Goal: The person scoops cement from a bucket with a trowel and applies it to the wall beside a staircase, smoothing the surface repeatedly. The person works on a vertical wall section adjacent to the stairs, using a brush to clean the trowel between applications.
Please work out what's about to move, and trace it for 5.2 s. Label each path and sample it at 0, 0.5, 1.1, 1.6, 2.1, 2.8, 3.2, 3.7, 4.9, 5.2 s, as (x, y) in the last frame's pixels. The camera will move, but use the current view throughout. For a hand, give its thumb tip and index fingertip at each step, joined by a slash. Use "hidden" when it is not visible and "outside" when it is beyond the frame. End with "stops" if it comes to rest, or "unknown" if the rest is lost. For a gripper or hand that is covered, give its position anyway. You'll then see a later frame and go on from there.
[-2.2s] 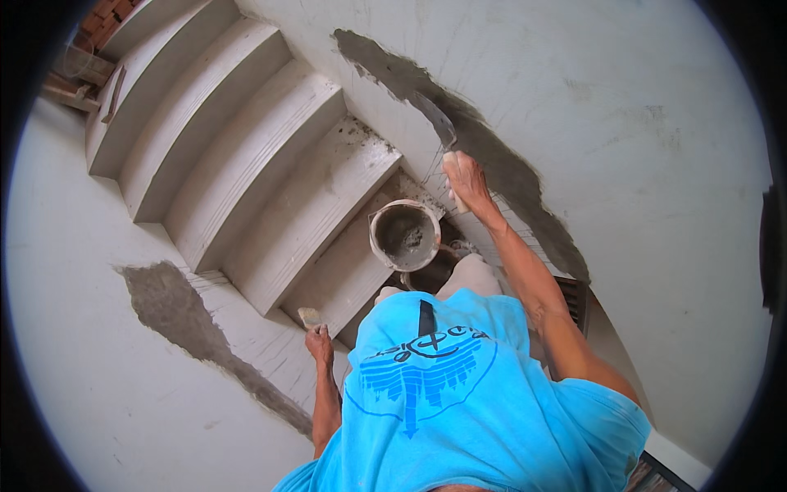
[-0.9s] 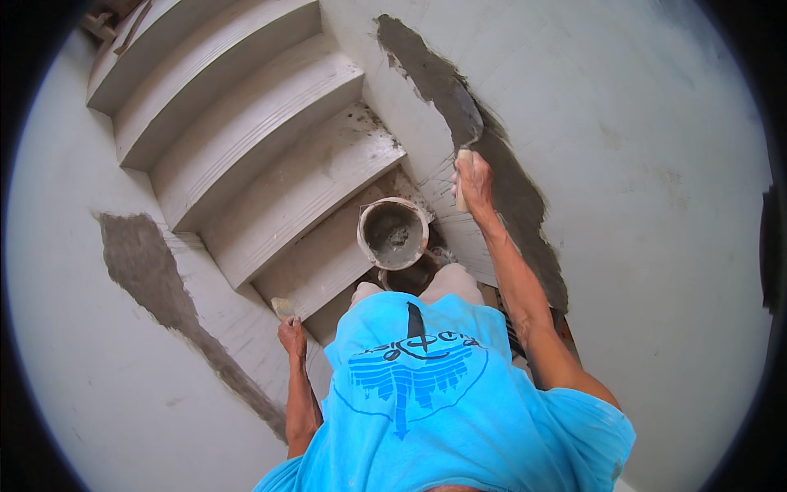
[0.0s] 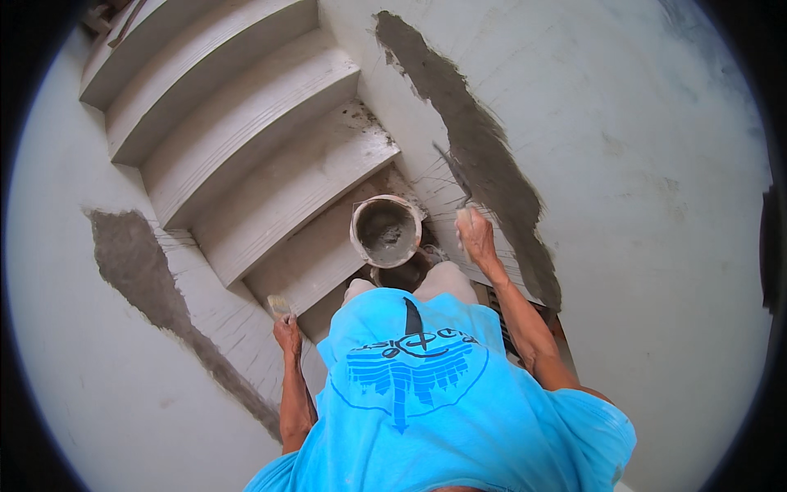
metal trowel with wooden handle: (462, 184) (470, 241) (442, 144) (440, 102) (440, 108) (442, 96) (436, 104) (441, 111) (447, 99) (447, 104)
small paintbrush: (280, 307) (277, 308) (276, 304) (280, 328) (279, 317) (283, 318) stops
left hand: (294, 314)/(293, 318) (289, 316)/(288, 318) (286, 311)/(287, 314) (291, 334)/(292, 338) (290, 324)/(291, 326) (294, 327)/(294, 328) stops
right hand: (457, 220)/(462, 224) (467, 276)/(474, 272) (435, 185)/(435, 190) (432, 137)/(431, 142) (425, 146)/(427, 151) (427, 132)/(427, 138) (422, 141)/(422, 147) (425, 146)/(426, 151) (435, 134)/(434, 141) (433, 143)/(432, 148)

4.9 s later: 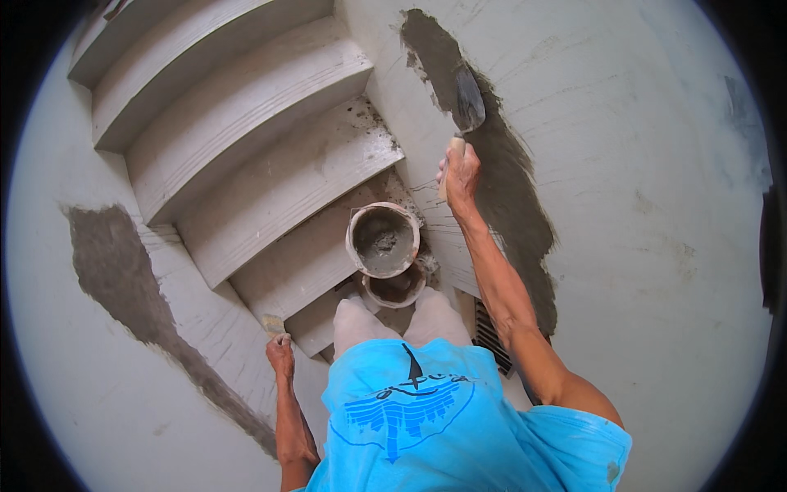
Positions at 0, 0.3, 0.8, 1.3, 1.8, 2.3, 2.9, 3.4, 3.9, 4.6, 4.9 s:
metal trowel with wooden handle: (469, 114) (469, 121) (474, 128) (481, 133) (471, 107) (456, 115) (464, 114) (463, 119) (473, 140) (468, 128) (462, 109)
right hand: (451, 151)/(448, 158) (449, 161)/(446, 165) (455, 167)/(451, 172) (459, 170)/(454, 174) (457, 144)/(454, 150) (441, 154)/(440, 159) (450, 154)/(447, 159) (454, 159)/(451, 165) (456, 175)/(453, 180) (456, 168)/(453, 172) (450, 146)/(448, 151)

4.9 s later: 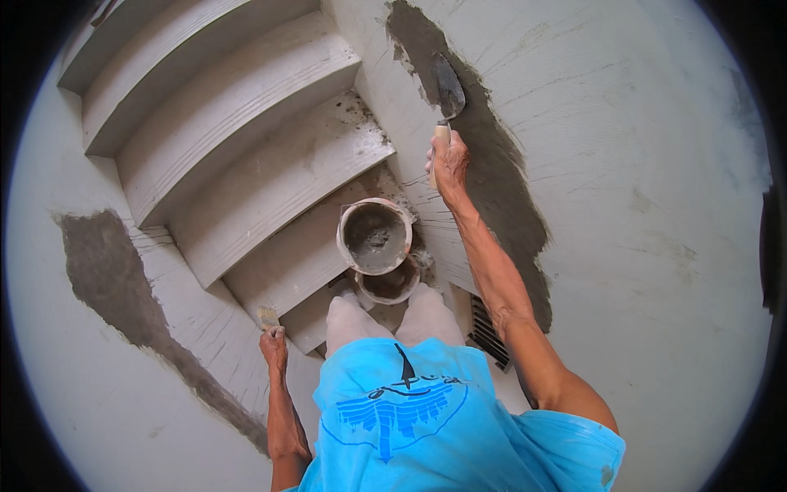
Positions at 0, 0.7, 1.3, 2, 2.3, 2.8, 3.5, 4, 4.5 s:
metal trowel with wooden handle: (450, 101) (452, 109) (464, 136) (468, 158) (463, 139) (465, 141) (458, 126) (464, 137) (452, 128)
right hand: (438, 140)/(436, 145) (428, 149)/(425, 151) (444, 172)/(440, 171) (447, 190)/(443, 192) (446, 176)/(443, 178) (450, 181)/(445, 182) (443, 166)/(440, 167) (446, 178)/(442, 179) (437, 170)/(436, 173)

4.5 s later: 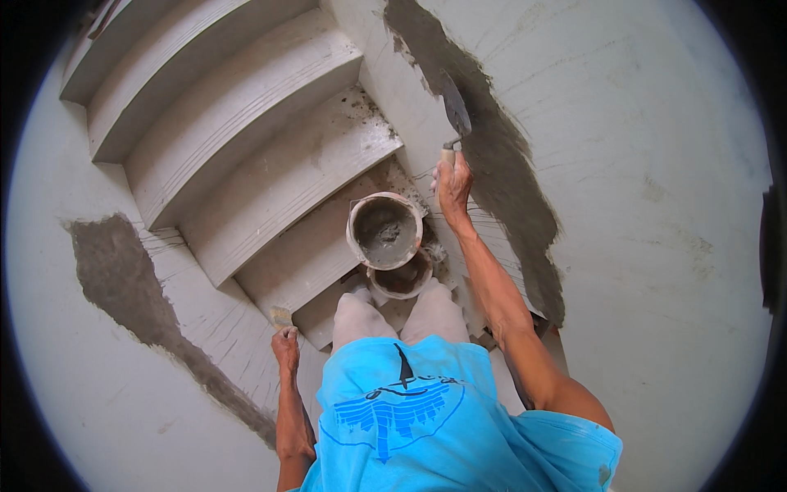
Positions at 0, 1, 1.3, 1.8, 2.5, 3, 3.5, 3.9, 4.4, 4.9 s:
metal trowel with wooden handle: (457, 119) (467, 135) (438, 108) (463, 120) (454, 121) (454, 127) (462, 129) (480, 155) (497, 169) (512, 189)
right hand: (444, 163)/(442, 165) (445, 175)/(442, 175) (428, 147)/(427, 151) (442, 156)/(439, 161) (442, 160)/(442, 164) (442, 164)/(440, 168) (449, 169)/(446, 171) (460, 189)/(457, 194) (473, 203)/(470, 205) (484, 223)/(481, 221)

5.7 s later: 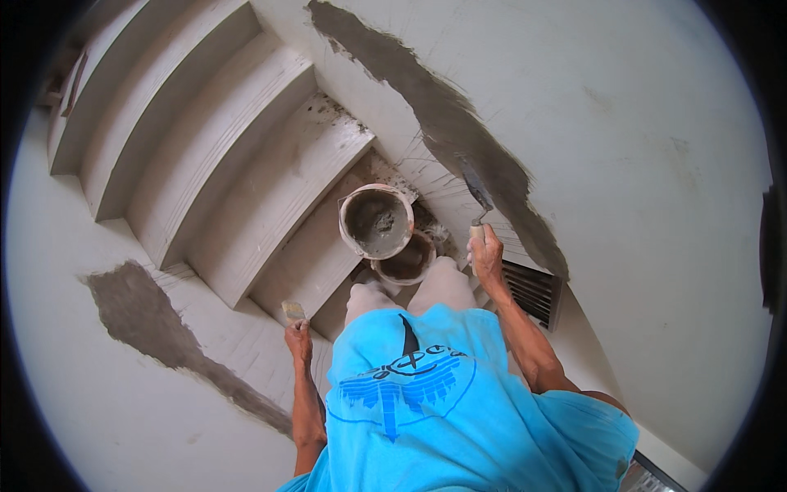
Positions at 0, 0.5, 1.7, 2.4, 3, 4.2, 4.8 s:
metal trowel with wooden handle: (480, 197) (484, 218) (493, 180) (481, 203) (488, 201) (482, 199) (478, 194)
small paintbrush: (294, 314) (292, 328) (287, 312) (294, 330) (287, 323) (289, 314) (285, 311)
left hand: (305, 320)/(306, 322) (302, 333)/(302, 337) (297, 319)/(297, 323) (304, 336)/(305, 339) (297, 330)/(299, 333) (297, 321)/(298, 323) (295, 320)/(295, 322)
right hand: (475, 238)/(474, 239) (478, 255)/(483, 254) (487, 224)/(495, 222) (476, 242)/(479, 246) (482, 237)/(482, 241) (478, 237)/(477, 239) (476, 233)/(475, 237)

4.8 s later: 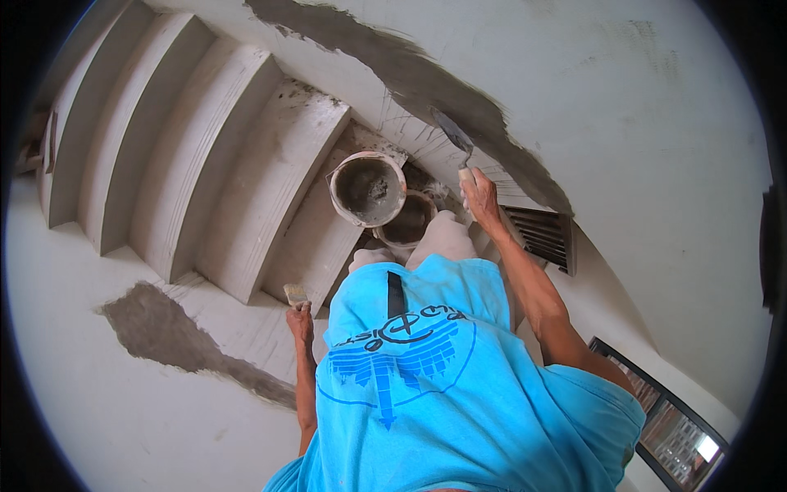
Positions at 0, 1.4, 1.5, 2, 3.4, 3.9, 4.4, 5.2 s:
metal trowel with wooden handle: (460, 141) (508, 301) (507, 298) (501, 266) (443, 178) (415, 119) (411, 107) (429, 127)
small paintbrush: (296, 296) (263, 282) (260, 283) (259, 295) (339, 235) (339, 245) (338, 244) (332, 244)
left hand: (307, 303)/(308, 305) (270, 292)/(270, 297) (269, 293)/(269, 297) (266, 303)/(266, 308) (356, 240)/(354, 235) (357, 251)/(355, 245) stops
right hand: (465, 181)/(467, 186) (497, 321)/(500, 328) (497, 320)/(500, 327) (499, 296)/(505, 293) (455, 224)/(450, 211) (420, 167)/(417, 157) (416, 152)/(416, 146) (428, 175)/(427, 166)

